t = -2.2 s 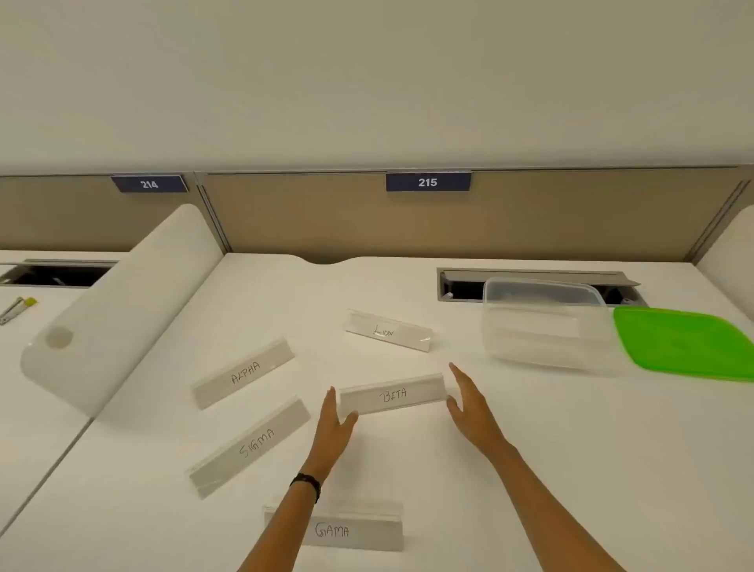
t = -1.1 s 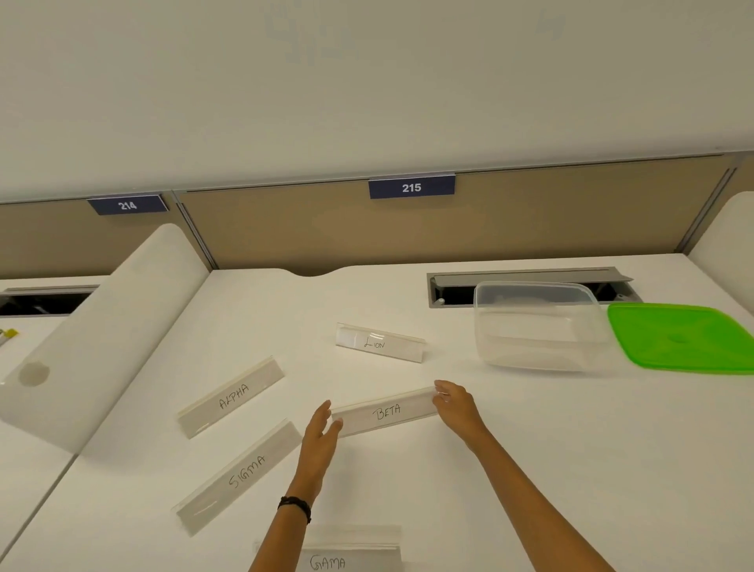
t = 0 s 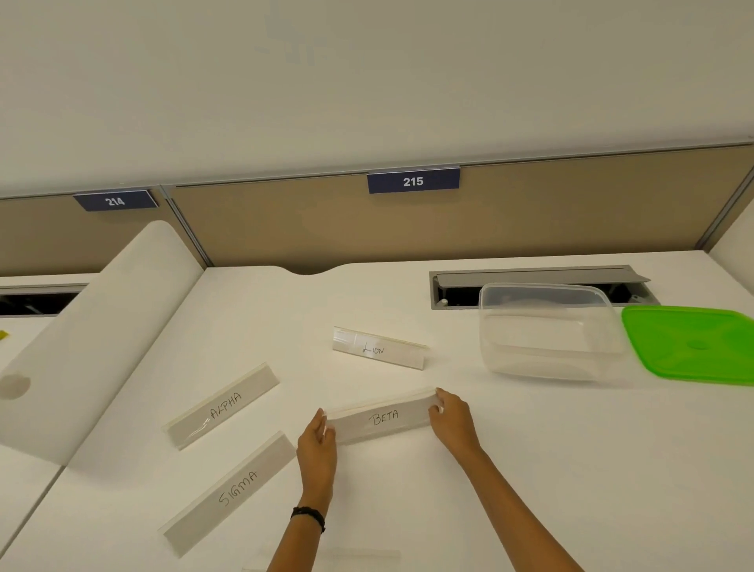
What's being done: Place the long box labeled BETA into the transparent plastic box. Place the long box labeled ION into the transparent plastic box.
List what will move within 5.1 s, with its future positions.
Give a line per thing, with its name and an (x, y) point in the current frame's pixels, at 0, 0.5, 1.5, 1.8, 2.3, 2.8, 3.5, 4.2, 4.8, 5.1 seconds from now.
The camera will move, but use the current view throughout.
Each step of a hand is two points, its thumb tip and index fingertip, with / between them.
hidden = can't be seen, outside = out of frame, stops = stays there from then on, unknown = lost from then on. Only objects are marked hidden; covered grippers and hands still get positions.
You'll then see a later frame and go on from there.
long clear box labeled BETA: (382, 416) (424, 363) (556, 325) (551, 334) (543, 346) stops
left hand: (330, 431)/(320, 412) (369, 372)/(361, 351) (513, 314)/(511, 302) (524, 324)/(511, 320) (524, 333)/(508, 332) (525, 323)/(509, 331) (544, 315)/(520, 341) (482, 311)/(476, 303) (384, 346)/(383, 322) (384, 361)/(385, 339)
right hand: (438, 407)/(440, 391) (487, 360)/(484, 348) (620, 319)/(618, 316) (611, 326)/(607, 335) (590, 325)/(587, 335) (585, 322)/(590, 333) (581, 317)/(587, 345) (561, 304)/(555, 300) (452, 382)/(441, 360) (434, 398)/(434, 367)

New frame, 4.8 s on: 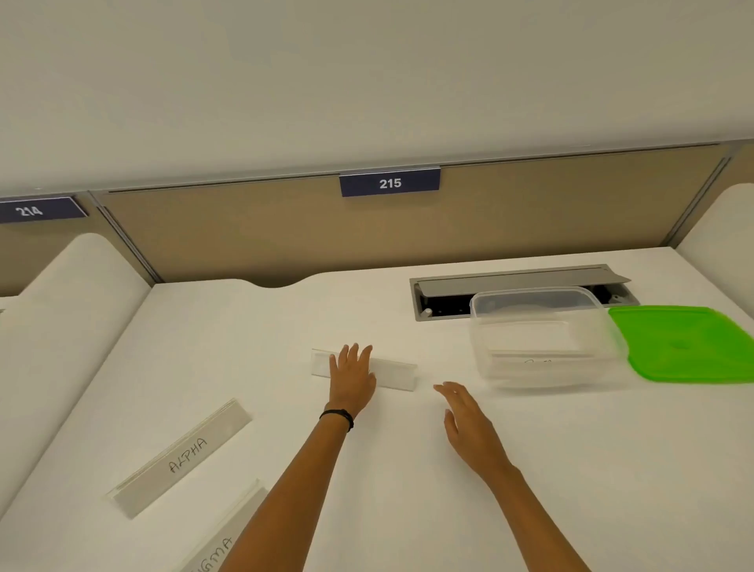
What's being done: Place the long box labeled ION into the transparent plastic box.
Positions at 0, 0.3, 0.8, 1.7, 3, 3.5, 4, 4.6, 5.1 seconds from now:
long clear box labeled LION: (365, 370) (367, 385) (365, 404) (373, 425) (549, 366) (572, 334) (550, 353) (543, 357) (543, 364)
left hand: (370, 369)/(367, 342) (371, 387)/(370, 361) (321, 384)/(314, 360) (322, 409)/(319, 394) (470, 358)/(478, 335) (519, 329)/(517, 308) (521, 344)/(511, 334) (511, 360)/(511, 344) (516, 358)/(513, 349)
right hand: (450, 408)/(435, 383) (430, 427)/(427, 391) (425, 419)/(418, 421) (427, 434)/(432, 428) (637, 374)/(629, 348) (636, 328)/(627, 312) (602, 336)/(597, 339) (575, 332)/(580, 338) (573, 332)/(577, 348)

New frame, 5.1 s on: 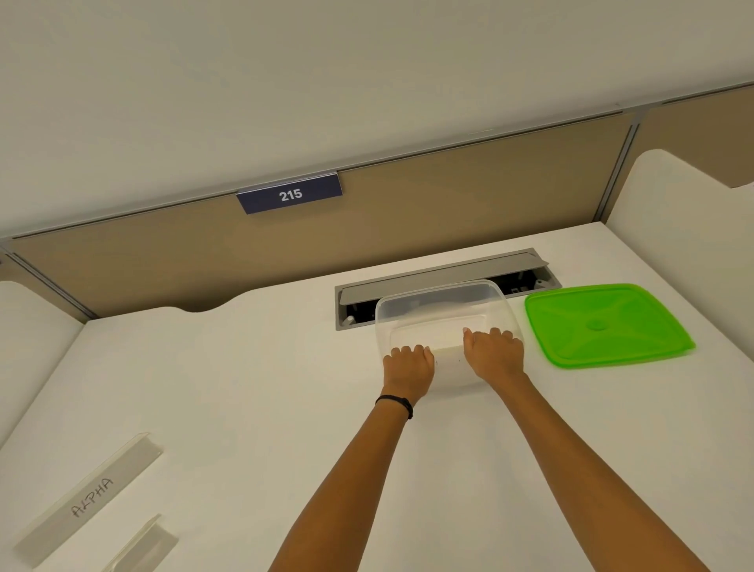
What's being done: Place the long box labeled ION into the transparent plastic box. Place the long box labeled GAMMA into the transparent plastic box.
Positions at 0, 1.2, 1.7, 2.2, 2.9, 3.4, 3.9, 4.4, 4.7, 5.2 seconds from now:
long clear box labeled GAMA: hidden outside outside outside outside outside outside (275, 569) (314, 525) (384, 454)
left hand: (415, 361)/(414, 352) (332, 453)/(335, 420) outside/(188, 563) outside outside outside outside outside/(205, 553) (232, 549)/(242, 521) (314, 483)/(307, 448)
right hand: (470, 329)/(482, 342) (394, 443)/(395, 411) outside outside outside outside outside (346, 548)/(360, 565) (379, 514)/(373, 485) (449, 450)/(437, 424)

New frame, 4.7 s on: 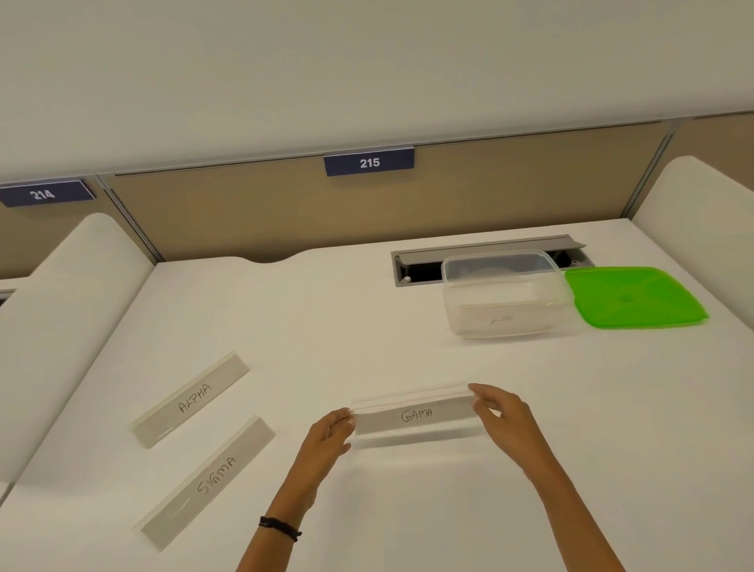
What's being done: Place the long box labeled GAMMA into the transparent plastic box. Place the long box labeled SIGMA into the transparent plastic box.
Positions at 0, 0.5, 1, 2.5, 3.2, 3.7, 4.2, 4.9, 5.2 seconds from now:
long clear box labeled GAMA: (416, 412) (475, 359) (519, 285) (496, 297) stops
long clear box labeled SIGMA: (209, 481) (209, 481) (209, 481) (209, 481) (209, 481) (209, 481) (209, 481) (225, 476) (271, 457)
left hand: (353, 422)/(352, 409) (426, 374)/(412, 353) (477, 286)/(471, 270) (482, 295)/(465, 279) (480, 294)/(468, 286) (494, 312)/(502, 299) (348, 379)/(353, 355) (242, 467)/(239, 434) (281, 451)/(284, 420)
right hand: (476, 400)/(466, 384) (534, 356)/(524, 337) (571, 282)/(563, 269) (528, 286)/(532, 279) (530, 293)/(527, 280) (551, 281)/(535, 280) (514, 353)/(497, 338) (396, 417)/(374, 414) (359, 432)/(337, 423)

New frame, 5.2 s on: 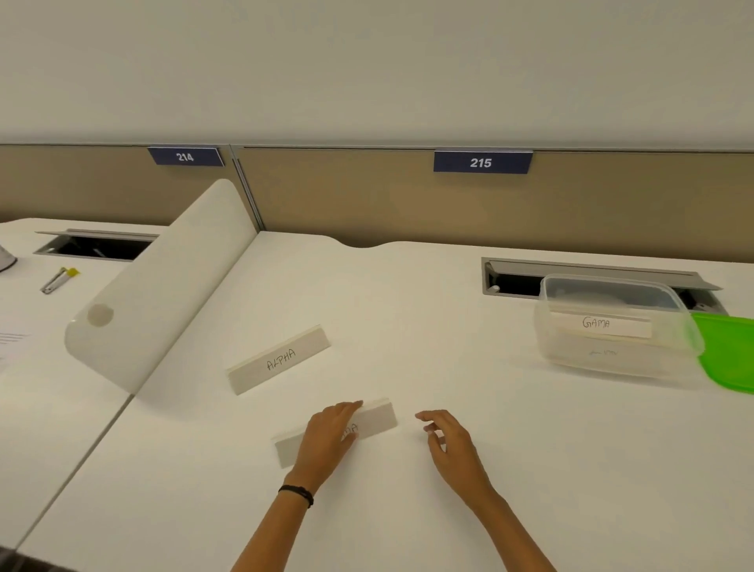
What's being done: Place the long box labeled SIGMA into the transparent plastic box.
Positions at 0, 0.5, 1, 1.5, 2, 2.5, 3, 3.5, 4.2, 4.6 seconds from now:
long clear box labeled SIGMA: (337, 432) (359, 429) (344, 434) (348, 427) (401, 387) (560, 375) (632, 315) (605, 319) (607, 324) (603, 325)
left hand: (353, 429)/(359, 400) (322, 416)/(320, 398) (292, 442)/(289, 428) (295, 433)/(291, 415) (348, 393)/(347, 368) (505, 369)/(515, 344) (591, 296)/(597, 277) (579, 313)/(574, 291) (594, 311)/(589, 296) (486, 324)/(497, 312)
right hand: (432, 432)/(414, 417) (407, 432)/(403, 405) (394, 434)/(391, 405) (392, 432)/(389, 401) (464, 406)/(458, 371) (653, 390)/(639, 370) (722, 324)/(708, 304) (667, 319)/(663, 304) (655, 326)/(648, 315) (665, 330)/(654, 306)

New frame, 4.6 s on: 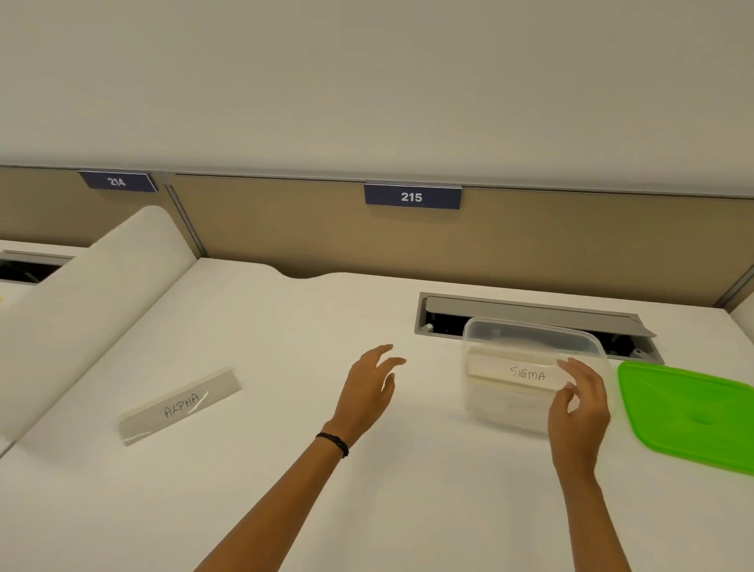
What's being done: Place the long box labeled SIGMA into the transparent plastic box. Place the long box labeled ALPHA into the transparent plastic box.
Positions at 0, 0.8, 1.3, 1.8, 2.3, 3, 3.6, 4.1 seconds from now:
long clear box labeled ALPHA: (180, 406) (176, 405) (181, 404) (205, 415) (269, 456) (352, 450) (486, 399) (539, 358)
left hand: (387, 376)/(400, 362) (198, 410)/(193, 374) (188, 412)/(195, 382) (202, 441)/(219, 400) (268, 477)/(290, 440) (342, 469)/(361, 436) (359, 433)/(370, 408) (371, 442)/(373, 414)
right hand: (566, 391)/(557, 363) (383, 492)/(369, 463) (383, 493)/(374, 459) (370, 489)/(362, 452) (303, 490)/(296, 435) (391, 495)/(388, 444) (524, 451)/(534, 404) (579, 401)/(589, 360)

